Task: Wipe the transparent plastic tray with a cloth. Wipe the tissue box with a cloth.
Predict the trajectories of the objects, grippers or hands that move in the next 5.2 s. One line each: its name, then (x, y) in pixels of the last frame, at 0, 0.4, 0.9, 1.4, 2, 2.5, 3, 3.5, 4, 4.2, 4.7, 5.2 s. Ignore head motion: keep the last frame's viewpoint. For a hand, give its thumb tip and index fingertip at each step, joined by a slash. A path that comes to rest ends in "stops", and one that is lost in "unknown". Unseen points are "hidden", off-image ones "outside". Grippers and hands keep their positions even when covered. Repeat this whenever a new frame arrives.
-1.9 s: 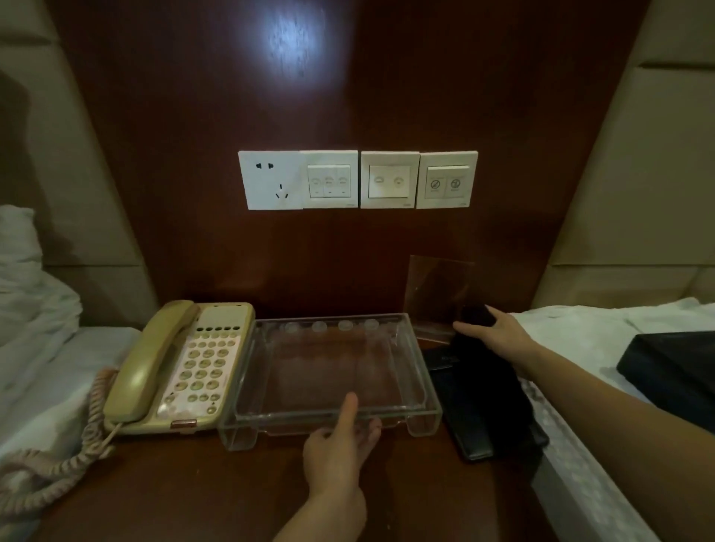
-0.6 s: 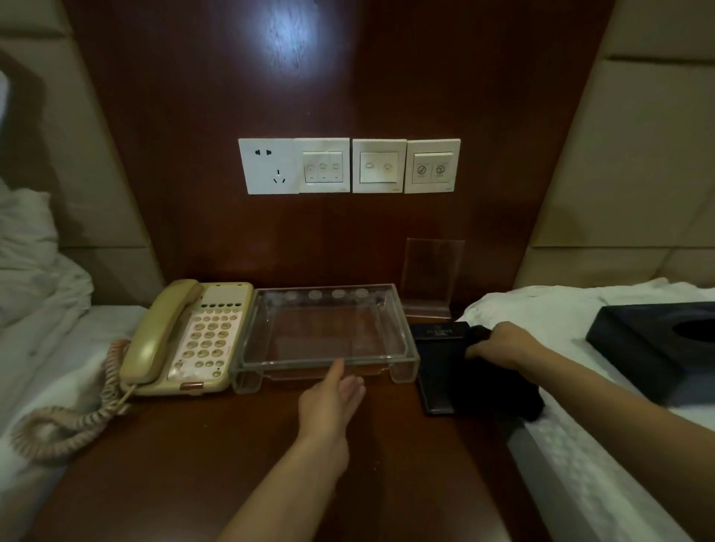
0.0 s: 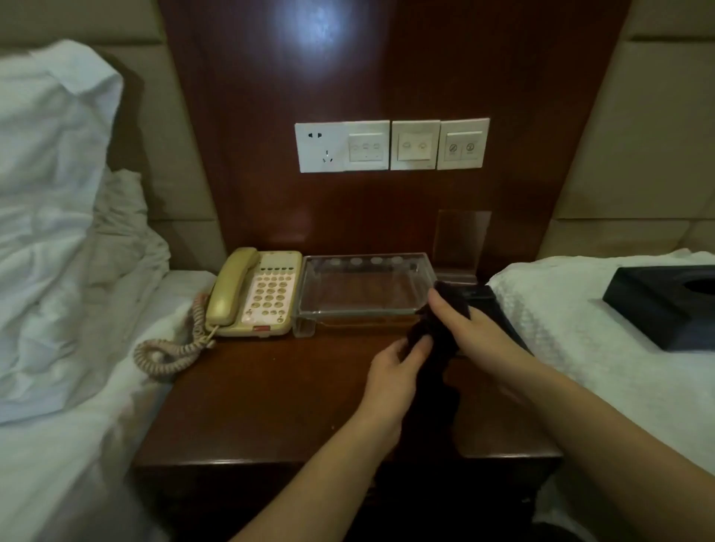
dark cloth: (436, 352) (426, 382) (248, 390) (294, 349) (220, 503) (486, 397) (662, 383) (694, 386) (693, 379) (644, 386) (395, 453) (336, 474)
black tissue box: (668, 304) (668, 304) (668, 304) (668, 304) (668, 304) (668, 304) (668, 304) (668, 304) (643, 300) (557, 298) (357, 353) (353, 373)
left hand: (428, 333)/(436, 337) (369, 401)/(369, 371) (220, 407)/(227, 379) (185, 415)/(193, 396) (196, 414)/(205, 401) (473, 386)/(473, 350) (610, 329)/(609, 324) outside/(632, 259) (679, 301)/(614, 252) (596, 324)/(536, 266) (301, 443)/(262, 363) (254, 441)/(251, 340)
right hand: (425, 292)/(413, 311) (398, 399)/(443, 360) (244, 415)/(249, 377) (294, 358)/(302, 341) (206, 501)/(209, 470) (485, 382)/(490, 351) (675, 339)/(681, 335) outside/(714, 340) (710, 335)/(696, 333) (643, 333)/(633, 327) (369, 419)/(376, 401) (321, 451)/(327, 440)

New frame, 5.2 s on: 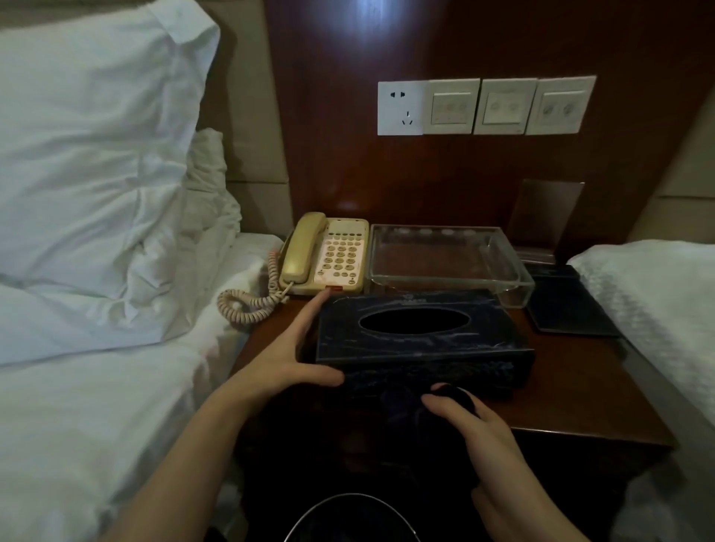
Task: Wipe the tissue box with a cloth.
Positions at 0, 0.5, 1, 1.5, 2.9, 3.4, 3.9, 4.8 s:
dark cloth: (430, 425) (430, 426) (476, 404) (503, 382) (352, 288) (347, 280) (410, 304) (414, 311)
black tissue box: (421, 341) (430, 341) (428, 331) (398, 377) (411, 385) (409, 386) (410, 373) (407, 369)
left hand: (349, 382)/(336, 290) (364, 351)/(344, 299) (354, 318)/(370, 326) (383, 334)/(369, 341) (385, 335)/(368, 339) (383, 342)/(370, 344) (385, 337)/(373, 340) (372, 335)/(368, 338)
right hand: (415, 400)/(417, 391) (416, 395)/(416, 392) (449, 354)/(453, 359) (479, 343)/(482, 332) (333, 313)/(330, 282) (323, 302)/(324, 267) (391, 330)/(394, 297) (390, 328)/(395, 298)

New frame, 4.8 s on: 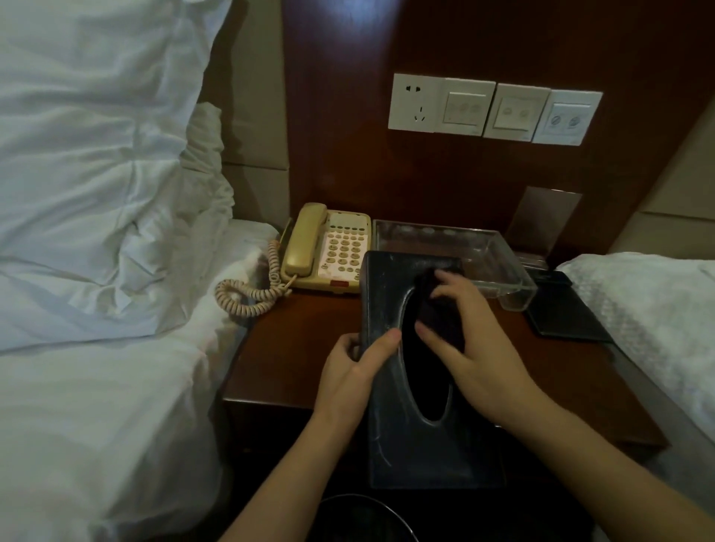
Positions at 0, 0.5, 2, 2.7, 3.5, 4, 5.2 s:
dark cloth: (442, 311) (438, 306) (399, 378) (396, 418) (405, 459) (414, 429) (458, 381)
black tissue box: (427, 369) (424, 368) (412, 364) (421, 359) (421, 362) (417, 361) (418, 371)
left hand: (399, 333)/(384, 336) (398, 332)/(383, 336) (377, 303)/(376, 326) (387, 316)/(378, 330) (383, 314)/(373, 331) (385, 315)/(375, 333) (388, 316)/(385, 327)
right hand: (417, 327)/(422, 296) (417, 312)/(424, 284) (372, 400)/(363, 369) (372, 454)/(364, 420) (371, 512)/(370, 468) (379, 457)/(382, 423) (443, 387)/(454, 355)

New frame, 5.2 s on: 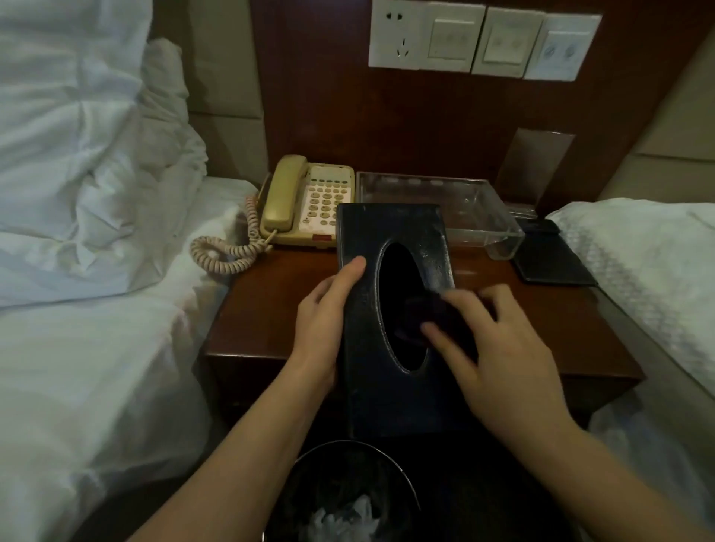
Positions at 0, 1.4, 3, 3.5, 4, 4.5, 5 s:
dark cloth: (441, 322) (382, 298) (494, 300) (524, 190) (477, 206) (518, 197) (501, 229)
black tissue box: (402, 316) (397, 301) (399, 314) (436, 206) (420, 220) (452, 272) (437, 275)
left hand: (370, 261)/(369, 276) (350, 256)/(370, 270) (452, 265)/(448, 271) (421, 201)/(434, 186) (420, 206)/(431, 202) (462, 233)/(477, 246) (437, 231)/(455, 236)
right hand: (426, 328)/(438, 297) (360, 303)/(369, 292) (469, 294)/(492, 275) (510, 221)/(529, 152) (441, 200)/(442, 156) (487, 181)/(487, 158) (465, 215)/(475, 195)

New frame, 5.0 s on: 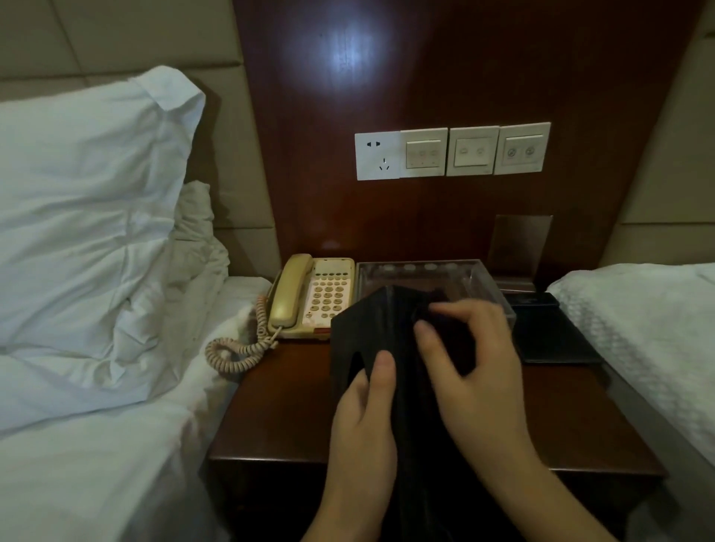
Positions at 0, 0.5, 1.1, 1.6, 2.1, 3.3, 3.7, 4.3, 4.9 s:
dark cloth: (449, 341) (420, 392) (437, 338) (399, 411) (410, 385) (405, 371) (419, 371) (423, 381) (435, 400)
black tissue box: (397, 386) (377, 381) (389, 396) (365, 371) (347, 377) (348, 354) (314, 334) (325, 339) (317, 336)
left hand: (390, 347)/(415, 344) (373, 342)/(406, 340) (378, 341)/(412, 341) (352, 336)/(395, 348) (333, 332)/(373, 338) (356, 366)/(333, 324) (371, 360)/(317, 307) (390, 393)/(360, 323) (381, 374)/(343, 316)
right hand: (416, 329)/(423, 311) (384, 374)/(387, 355) (411, 332)/(414, 319) (368, 412)/(371, 392) (381, 375)/(381, 366) (404, 383)/(384, 340) (406, 372)/(410, 336) (407, 383)/(400, 362) (413, 399)/(407, 386)

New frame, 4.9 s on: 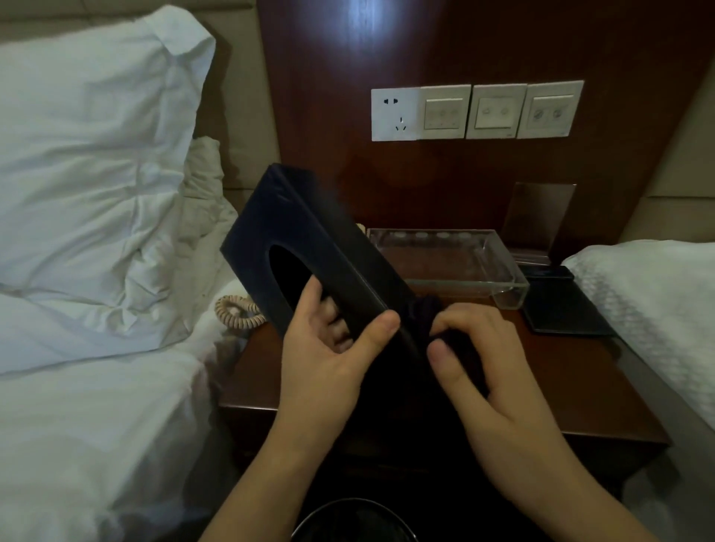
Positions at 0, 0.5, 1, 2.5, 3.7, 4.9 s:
dark cloth: (449, 349) (473, 325) (508, 289) (486, 332) (454, 286) (445, 347)
black tissue box: (330, 285) (347, 311) (373, 323) (342, 322) (340, 340) (390, 369)
left hand: (394, 325)/(356, 268) (399, 307)/(375, 276) (452, 320)/(428, 325) (389, 280)/(377, 333) (421, 296)/(408, 336) (409, 303)/(432, 316)
right hand: (426, 347)/(420, 335) (461, 326)/(468, 301) (486, 292)/(502, 267) (444, 331)/(490, 291) (426, 288)/(428, 257) (416, 392)/(427, 337)

